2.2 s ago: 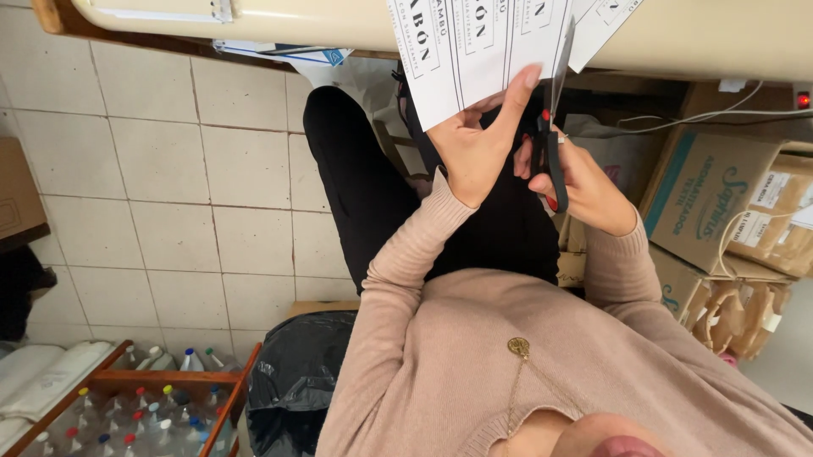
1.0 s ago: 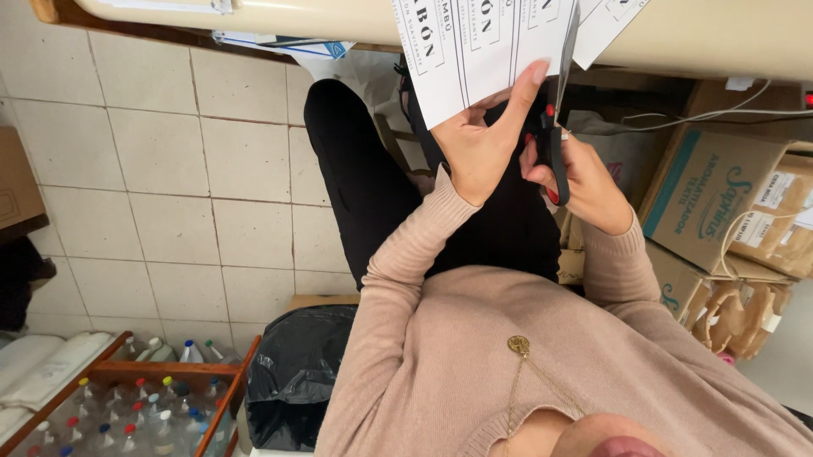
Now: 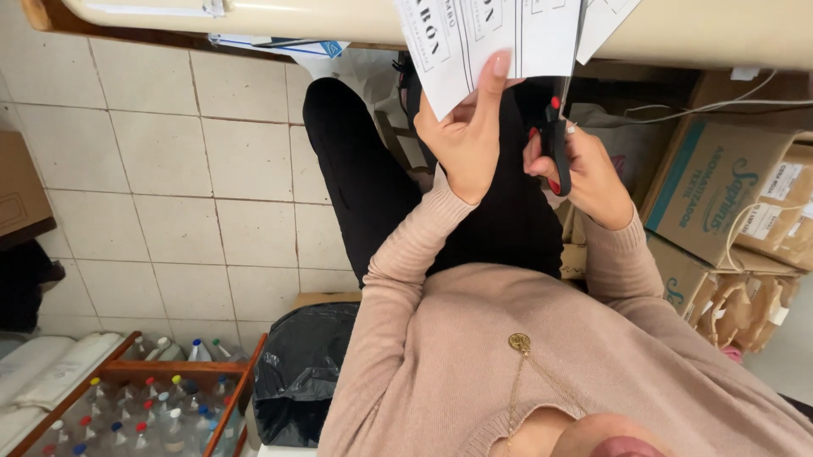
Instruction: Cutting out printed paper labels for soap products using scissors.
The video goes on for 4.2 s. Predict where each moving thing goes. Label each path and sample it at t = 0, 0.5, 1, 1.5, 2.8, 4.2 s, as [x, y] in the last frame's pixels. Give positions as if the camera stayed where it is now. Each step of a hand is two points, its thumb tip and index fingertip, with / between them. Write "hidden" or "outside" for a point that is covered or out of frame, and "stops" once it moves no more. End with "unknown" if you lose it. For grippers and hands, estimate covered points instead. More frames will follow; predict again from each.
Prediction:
black and red scissors: [559, 114] [574, 103] [575, 99] [588, 90] [601, 90] [614, 39]
printed soap label sheet: [489, 38] [525, 38] [529, 38] [541, 39] [557, 39] [551, 7]
left hand: [500, 64]/[488, 53] [520, 68]/[498, 54] [523, 67]/[504, 57] [536, 70]/[517, 53] [546, 71]/[530, 49] [543, 65]/[527, 31]
right hand: [531, 167]/[536, 155] [541, 153]/[544, 140] [541, 148]/[545, 143] [555, 137]/[550, 126] [565, 120]/[561, 111] [578, 67]/[569, 53]

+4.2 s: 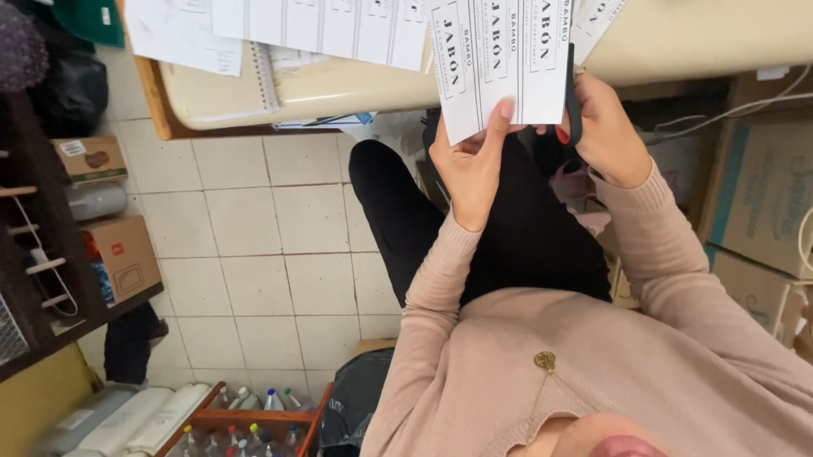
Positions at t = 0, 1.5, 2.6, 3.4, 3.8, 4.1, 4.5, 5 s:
black and red scissors: [570, 74] [525, 136] [524, 132] [529, 132] [535, 132] [537, 139] stops
printed soap label sheet: [500, 61] [462, 78] [470, 78] [469, 80] [465, 83] [463, 91] stops
left hand: [502, 104]/[488, 80] [483, 90]/[486, 89] [486, 90]/[489, 85] [489, 92]/[488, 84] [487, 97]/[483, 86] [426, 70]/[405, 51] [443, 81]/[426, 68] [442, 81]/[422, 68]
right hand: [544, 100]/[536, 90] [517, 187]/[518, 169] [515, 182]/[516, 167] [518, 181]/[525, 166] [522, 179]/[529, 165] [526, 186]/[535, 173] [521, 197]/[527, 187] [520, 196]/[527, 184]

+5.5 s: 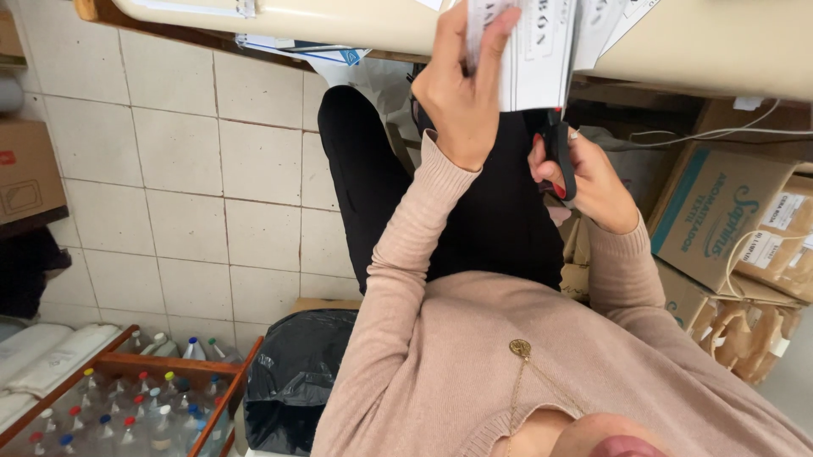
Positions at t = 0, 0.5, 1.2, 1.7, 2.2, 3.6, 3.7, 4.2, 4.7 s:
black and red scissors: [561, 121] [564, 120] [571, 116] [577, 108] [578, 107] [582, 73] [580, 74] [605, 32] [564, 157]
printed soap label sheet: [523, 48] [526, 49] [535, 55] [546, 57] [548, 60] [545, 43] [544, 40] [518, 36] [515, 61]
left hand: [501, 22]/outside [506, 22]/outside [513, 26]/outside [529, 34]/outside [533, 37]/[520, 1] [529, 6]/outside [527, 5]/outside [491, 1]/outside [484, 28]/[471, 27]
right hand: [537, 171]/[540, 158] [537, 163]/[542, 154] [541, 152]/[541, 141] [548, 141]/[543, 127] [548, 136]/[542, 115] [547, 90]/[544, 71] [548, 86]/[544, 63] [568, 75]/[555, 76] [554, 217]/[547, 191]

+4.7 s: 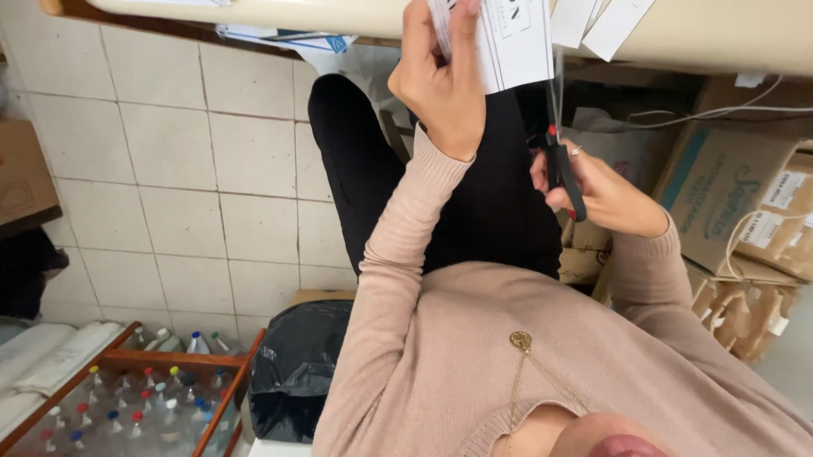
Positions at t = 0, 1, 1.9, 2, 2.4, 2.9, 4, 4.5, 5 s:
black and red scissors: [556, 140] [550, 128] [552, 125] [551, 124] [551, 123] [550, 123] [552, 124] [553, 117] [553, 112]
printed soap label sheet: [500, 38] [505, 44] [505, 44] [505, 44] [505, 44] [504, 44] [506, 47] [509, 49] [513, 50]
left hand: [466, 3]/[454, 3] [471, 11]/outside [470, 9]/outside [469, 8]/outside [469, 7]/outside [470, 8]/outside [469, 9]/outside [478, 10]/[461, 3] [481, 10]/[464, 8]
right hand: [547, 202]/[539, 176] [540, 191]/[530, 156] [539, 187]/[535, 162] [539, 187]/[535, 162] [537, 184]/[534, 162] [537, 185]/[536, 164] [535, 178]/[542, 166] [533, 171]/[537, 159] [530, 167]/[537, 155]

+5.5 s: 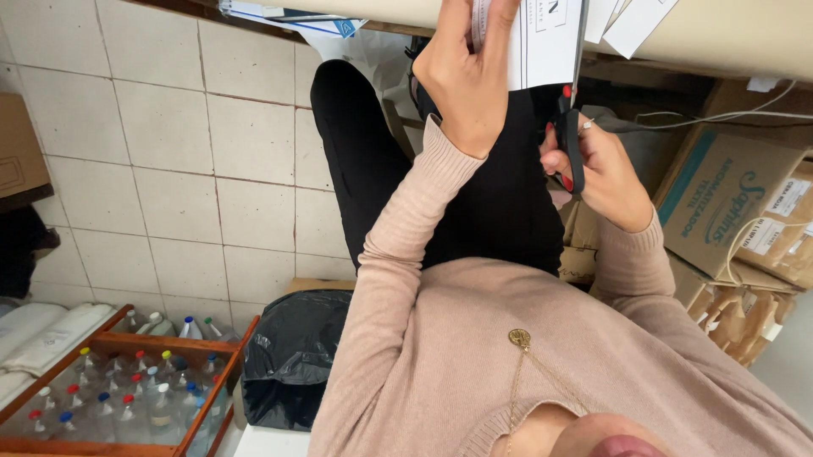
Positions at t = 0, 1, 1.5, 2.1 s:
black and red scissors: [570, 104] [574, 100] [578, 95] [589, 84]
printed soap label sheet: [536, 39] [544, 40] [547, 42] [558, 44]
left hand: outside/[491, 0] outside [534, 1]/outside [550, 7]/outside
right hand: [541, 157]/[550, 147] [540, 144]/[547, 138] [540, 133]/[546, 124] [555, 113]/[548, 92]

